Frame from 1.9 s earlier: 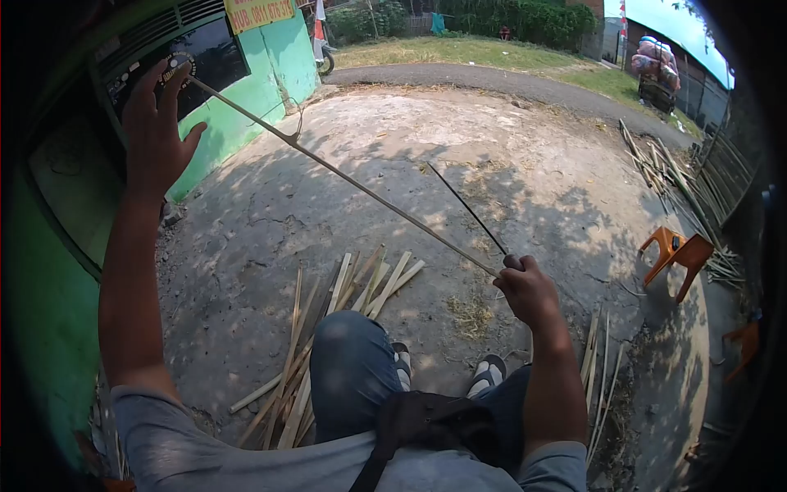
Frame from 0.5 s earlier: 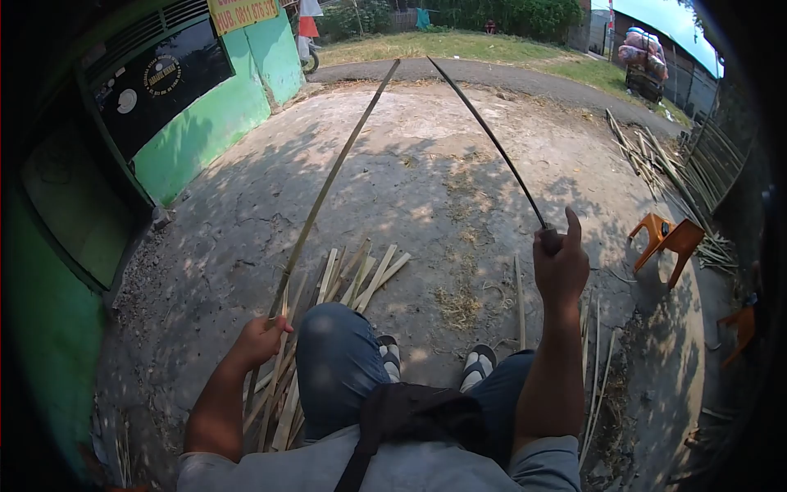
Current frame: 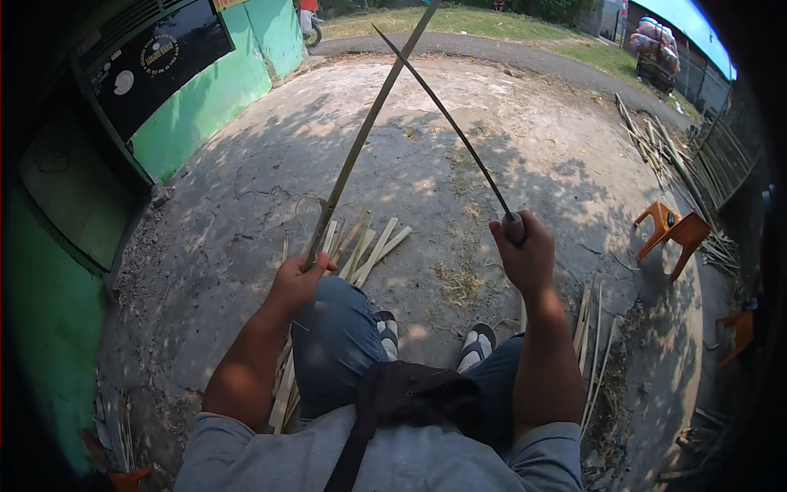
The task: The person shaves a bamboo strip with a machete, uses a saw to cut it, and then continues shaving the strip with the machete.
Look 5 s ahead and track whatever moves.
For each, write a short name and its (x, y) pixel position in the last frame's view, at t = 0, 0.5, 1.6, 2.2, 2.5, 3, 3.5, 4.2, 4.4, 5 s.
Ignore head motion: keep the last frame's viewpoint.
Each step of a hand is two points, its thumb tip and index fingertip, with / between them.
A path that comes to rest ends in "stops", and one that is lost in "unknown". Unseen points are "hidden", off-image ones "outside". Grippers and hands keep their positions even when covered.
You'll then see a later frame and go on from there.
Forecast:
machete: (464, 140) (353, 235) (357, 233) (358, 227) (368, 213) (368, 223) (378, 224) (392, 203) (377, 227) (391, 210)
thin bamboo strip: (353, 155) (419, 174) (429, 183) (438, 187) (436, 185) (449, 194) (460, 195) (449, 189) (459, 205) (468, 212)
left hand: (326, 254)/(331, 267) (367, 256)/(357, 267) (391, 273)/(363, 276) (403, 275)/(377, 274) (407, 274)/(383, 271) (409, 278)/(397, 272) (398, 278)/(390, 273) (386, 271)/(379, 269) (392, 275)/(388, 273) (396, 275)/(393, 273)
right hand: (491, 224)/(511, 230) (432, 258)/(449, 259) (446, 243)/(461, 246) (451, 238)/(463, 242) (457, 235)/(469, 239) (450, 234)/(466, 238) (458, 233)/(474, 236) (462, 230)/(474, 236) (451, 236)/(463, 239) (456, 233)/(469, 238)

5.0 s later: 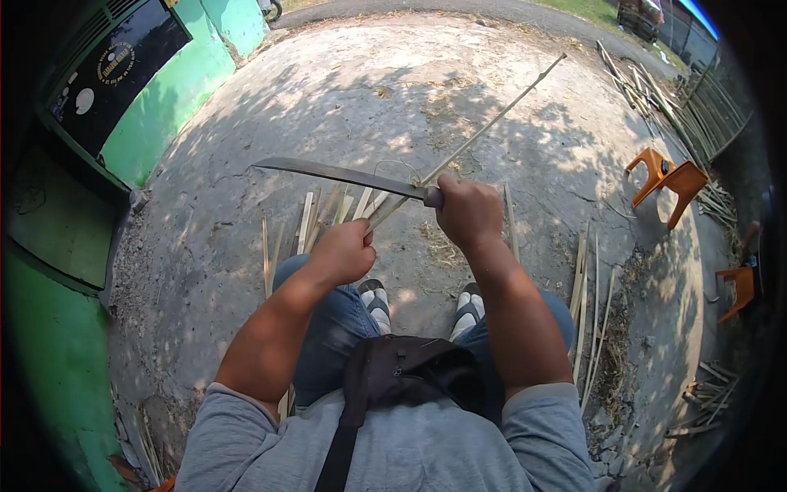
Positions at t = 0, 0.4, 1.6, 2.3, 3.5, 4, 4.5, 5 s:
machete: (352, 176) (361, 175) (335, 175) (321, 177) (350, 168) (360, 155) (364, 157) (349, 167)
thin bamboo strip: (440, 167) (446, 173) (390, 144) (400, 154) (404, 167) (391, 169) (387, 166) (381, 163)
left hand: (367, 248)/(363, 245) (378, 243)/(359, 243) (332, 237)/(332, 260) (356, 229)/(353, 256) (355, 239)/(353, 258) (339, 242)/(339, 262) (331, 244)/(331, 265) (322, 246)/(324, 268)
right hand: (429, 193)/(445, 197) (433, 223)/(446, 208) (433, 199)/(442, 200) (419, 208)/(428, 207) (438, 193)/(444, 196) (439, 193)/(450, 196) (446, 191)/(454, 193) (436, 197)/(448, 199)

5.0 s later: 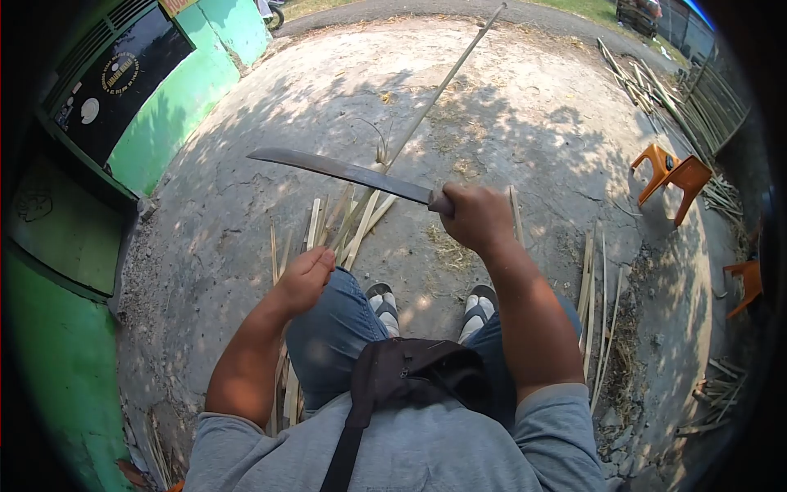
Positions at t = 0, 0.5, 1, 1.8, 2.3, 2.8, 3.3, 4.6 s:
machete: (354, 173) (360, 174) (358, 173) (380, 155) (327, 229) (364, 177) (378, 157) (376, 165)
thin bamboo strip: (385, 169) (398, 173) (387, 175) (382, 185) (400, 181) (374, 183) (373, 187) (367, 188)
left hand: (329, 251)/(332, 273) (339, 254)/(338, 271) (319, 260)/(318, 279) (303, 277)/(300, 299) (311, 276)/(309, 300) (287, 285)/(285, 306) (269, 292)/(271, 312) (276, 287)/(272, 301)
right hand: (440, 200)/(452, 202) (445, 203)/(455, 203) (445, 203)/(452, 202) (462, 187)/(477, 192) (415, 221)/(424, 219) (429, 217)/(449, 210) (439, 201)/(461, 196) (436, 207)/(459, 200)

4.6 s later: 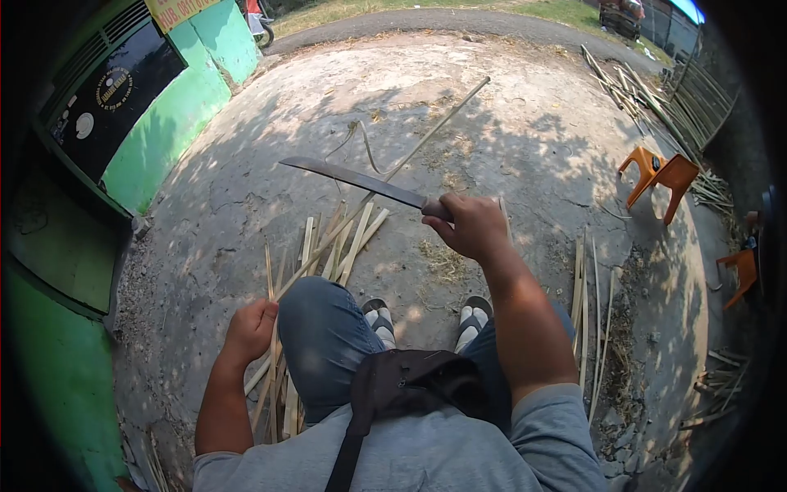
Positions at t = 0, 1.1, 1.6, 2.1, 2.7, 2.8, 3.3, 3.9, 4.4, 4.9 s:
machete: (368, 183) (378, 171) (384, 168) (331, 246) (326, 262) (355, 225) (336, 259) (332, 248) (341, 222) (405, 174)
thin bamboo strip: (360, 205) (341, 235) (337, 234) (333, 262) (345, 276) (335, 272) (333, 280) (320, 272) (321, 268) (306, 272)
left hand: (275, 302)/(271, 316) (263, 316)/(247, 330) (253, 328)/(241, 343) (256, 361)/(250, 373) (262, 359)/(254, 372) (250, 362)/(242, 375) (246, 362)/(238, 373) (238, 359)/(232, 372) (235, 352)/(229, 365) (212, 359)/(205, 373)
right hand: (426, 221)/(448, 214) (428, 213)/(448, 209) (432, 208)/(451, 209) (396, 254)/(414, 238) (389, 267)/(407, 254) (416, 243)/(436, 234) (395, 269)/(409, 250) (402, 255)/(416, 239) (398, 247)/(418, 237) (444, 213)/(464, 213)

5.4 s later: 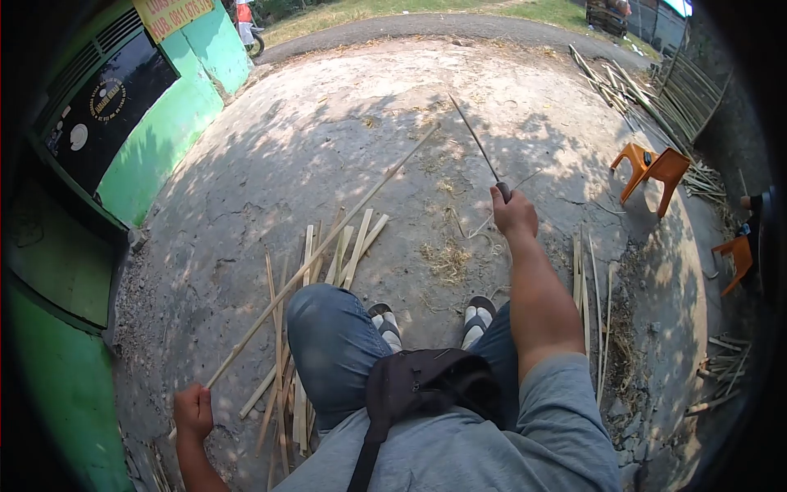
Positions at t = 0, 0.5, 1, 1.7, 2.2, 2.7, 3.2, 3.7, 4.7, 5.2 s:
machete: (483, 151) (540, 162) (654, 179) (581, 373) (580, 369) (583, 370) (583, 373) (602, 356) (529, 211) (528, 70)
thin bamboo strip: (299, 274) (258, 258) (281, 349) hidden hidden hidden hidden hidden hidden hidden
wide pale bamboo strip: hidden hidden hidden (592, 337) (592, 337) (592, 337) (590, 332) (595, 336) (488, 268) (402, 207)
left hand: (204, 387)/(200, 403) (223, 390)/(222, 398) (278, 430)/(266, 430) (283, 397)/(279, 400) (287, 410)/(284, 414) (287, 417)/(284, 423) (291, 409)/(291, 411) (252, 347)/(259, 350) (336, 215)/(340, 191) (283, 308)/(274, 312)
right hand: (492, 187)/(506, 201) (534, 176)/(525, 199) (621, 191)/(619, 202) (572, 397)/(576, 402) (556, 403)/(560, 406) (560, 407)/(568, 407) (563, 411)/(571, 405) (592, 391)/(596, 393) (600, 327)/(604, 310) (593, 210)/(614, 204)

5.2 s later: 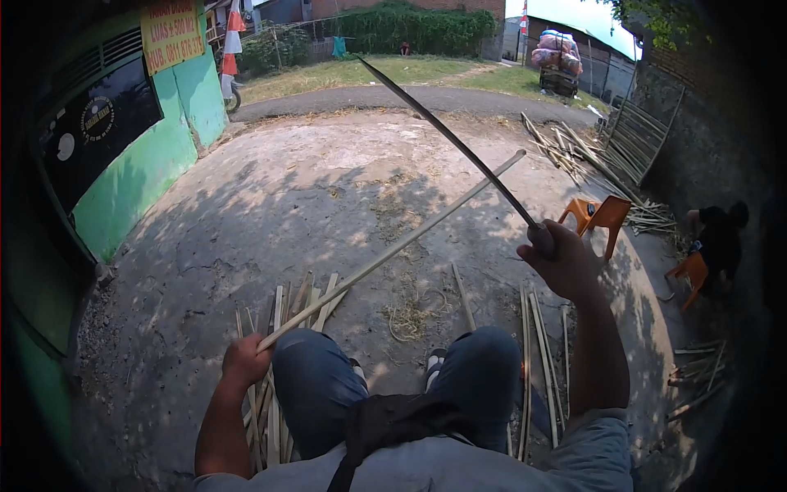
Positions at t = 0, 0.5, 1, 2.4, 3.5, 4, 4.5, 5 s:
machete: (473, 159) (300, 296) (301, 318) (307, 287) (312, 315) (309, 298) (315, 294) (311, 287)
wide pale bamboo strip: (375, 264) (337, 292) (340, 307) (332, 290) (329, 318) (331, 313) (330, 310) (331, 304)
left hand: (274, 346)/(264, 350) (302, 385)/(282, 388) (297, 373)/(286, 384) (302, 379)/(284, 385) (280, 395)/(278, 399) stops
right hand: (519, 248)/(536, 243) (370, 300)/(383, 297) (376, 313)/(383, 309) (378, 306)/(386, 301) (381, 314)/(386, 308) (379, 308)/(385, 304) stops

